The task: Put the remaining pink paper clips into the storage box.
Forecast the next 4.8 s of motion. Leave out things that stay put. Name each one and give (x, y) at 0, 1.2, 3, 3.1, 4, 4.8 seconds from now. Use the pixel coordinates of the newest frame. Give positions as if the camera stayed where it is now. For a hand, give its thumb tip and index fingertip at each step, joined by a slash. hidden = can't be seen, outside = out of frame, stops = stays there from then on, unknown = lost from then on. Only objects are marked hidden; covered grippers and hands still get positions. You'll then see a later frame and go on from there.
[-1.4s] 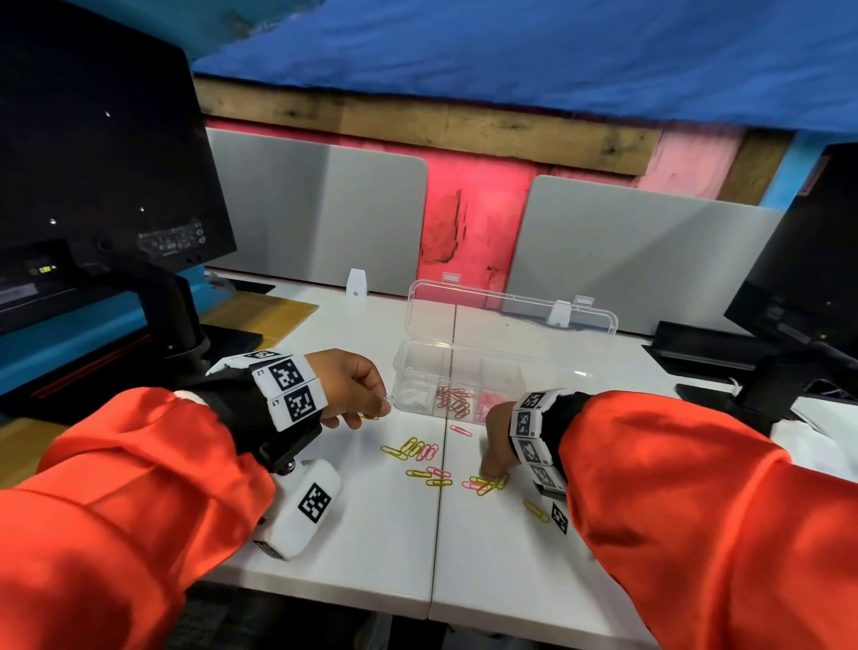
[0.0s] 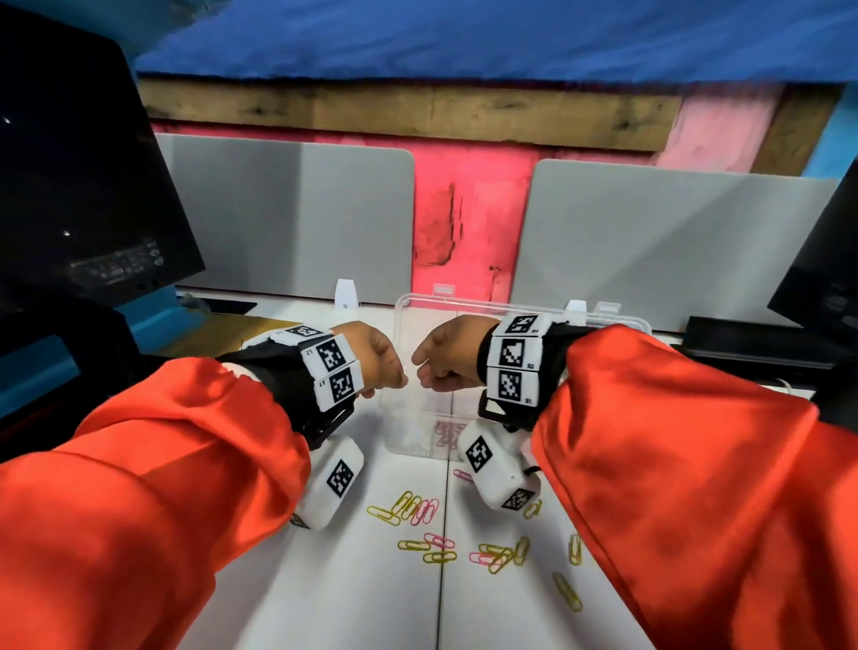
bunch of pink paper clips: (424, 511) (424, 511) (409, 475) (407, 473) (440, 522) (350, 458)
bunch of pink paper clips: (481, 558) (477, 555) hidden hidden (536, 471) (434, 534)
left hand: (407, 376)/(403, 375) (438, 516)/(432, 498) (414, 469)/(432, 449) (411, 459)/(431, 443) (434, 513)/(446, 504) (366, 461)/(367, 450)
right hand: (434, 366)/(412, 367) (482, 554)/(464, 541) unknown

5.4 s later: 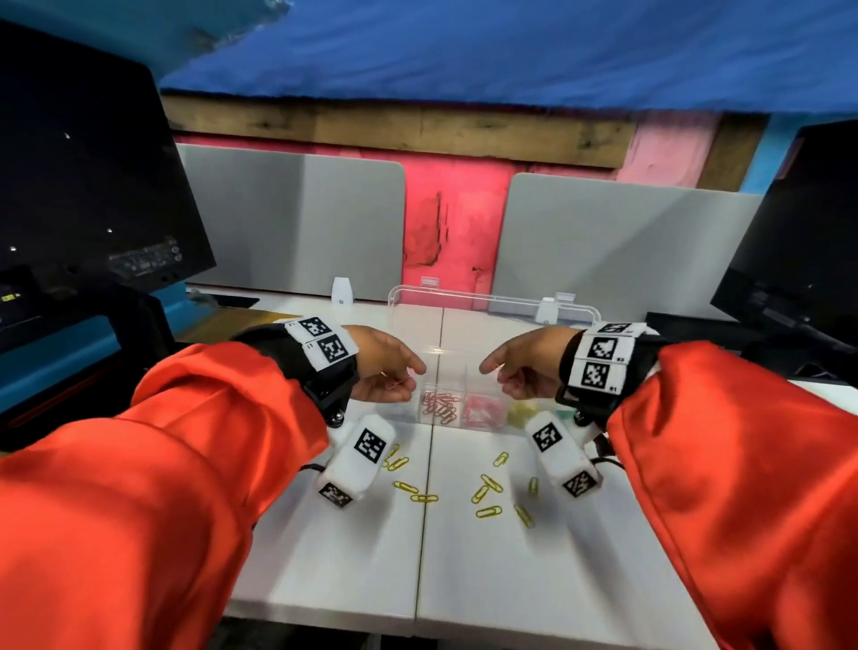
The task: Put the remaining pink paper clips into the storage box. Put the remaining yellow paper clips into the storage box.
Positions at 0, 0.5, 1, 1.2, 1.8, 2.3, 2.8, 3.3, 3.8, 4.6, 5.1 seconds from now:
bunch of pink paper clips: (399, 387) (470, 363) (483, 412) stops
bunch of pink paper clips: (471, 414) (510, 361) (483, 412) stops
bunch of yellow paper clips: (397, 464) (397, 464) (397, 464) (397, 464) (397, 464) (414, 488) (445, 486) (439, 503) (441, 498) (459, 498) (459, 498)
bunch of yellow paper clips: (491, 495) (491, 495) (491, 495) (491, 495) (488, 491) (497, 502) (482, 503) (482, 510) (494, 518) (517, 430) (506, 521)
left hand: (395, 376)/(420, 373) (482, 347)/(484, 354) (459, 341)/(465, 342) (383, 369)/(398, 376) (361, 435)/(369, 423) (376, 487)/(381, 448) (441, 510)/(440, 467) (442, 502)/(442, 488) (424, 511)/(442, 493) (444, 445)/(457, 440) (522, 374)/(523, 362)
right hand: (508, 378)/(489, 372) (519, 345)/(502, 351) (522, 352)/(506, 350) (532, 393)/(511, 400) (510, 483)/(485, 459) (557, 521)/(531, 463) (480, 535)/(468, 481) (480, 511)/(487, 501) (482, 513)/(482, 500) (532, 446)/(531, 436) (538, 375)/(537, 368)

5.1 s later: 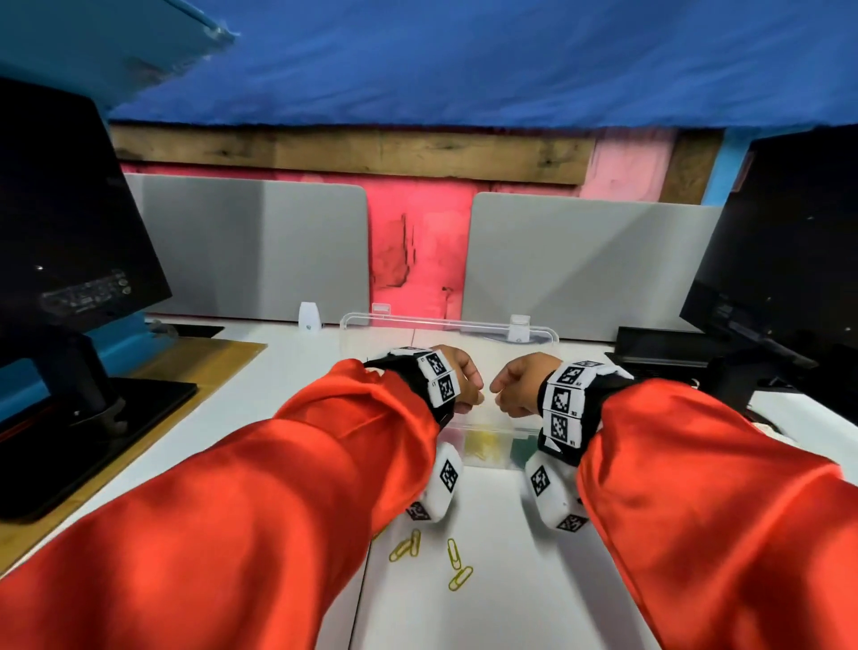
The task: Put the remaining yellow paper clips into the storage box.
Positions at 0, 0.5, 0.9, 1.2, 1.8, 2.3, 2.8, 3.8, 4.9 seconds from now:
bunch of yellow paper clips: (406, 545) (406, 545) (406, 545) (414, 541) (418, 541) (411, 536) (358, 446) (356, 496) (358, 498)
bunch of yellow paper clips: (457, 566) (457, 566) (452, 547) (450, 557) (491, 566) hidden hidden (416, 503) (434, 495)
left hand: (479, 401)/(478, 390) (369, 474)/(373, 459) (374, 542)/(359, 500) (414, 563)/(399, 518) (396, 539)/(415, 525) (402, 549)/(376, 540) (352, 458)/(359, 455) (351, 498)/(353, 477) (357, 495)/(351, 477)
right hand: (496, 401)/(493, 395) (481, 463)/(458, 460) (440, 579)/(435, 532) (441, 581)/(430, 546) (464, 564)/(484, 554) (472, 559)/(483, 554) (464, 475)/(457, 488) (428, 514)/(431, 515) (439, 499)/(445, 501)

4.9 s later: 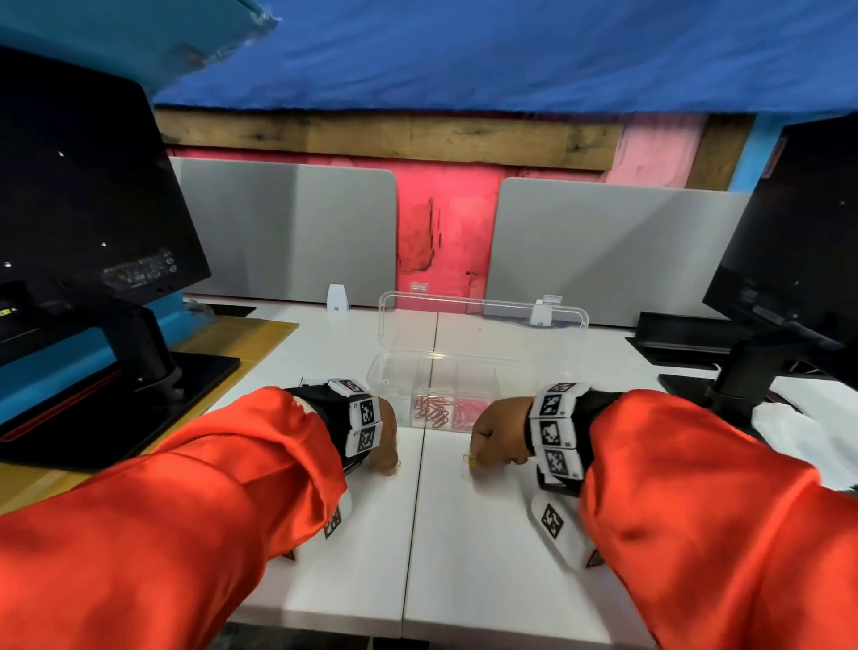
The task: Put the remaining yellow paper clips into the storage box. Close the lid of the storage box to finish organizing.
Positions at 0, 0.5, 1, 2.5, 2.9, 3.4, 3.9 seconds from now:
clear plastic storage box lid: (481, 328) (481, 328) (481, 328) (478, 372) (483, 374) (479, 374) (475, 373)
bunch of yellow paper clips: (397, 464) (456, 441) (514, 418) stops
bunch of yellow paper clips: (471, 461) (538, 371) (514, 418) stops
left hand: (399, 460)/(390, 445) (495, 379)/(500, 377) (498, 334)/(510, 339) (408, 393)/(380, 386) (408, 400)/(391, 381) (406, 395)/(393, 379) (400, 397)/(394, 381)
right hand: (477, 464)/(484, 465) (539, 378)/(543, 378) (543, 350)/(536, 346) (555, 406)/(551, 378) (550, 403)/(556, 386) (543, 404)/(560, 392) (555, 399)/(558, 399)

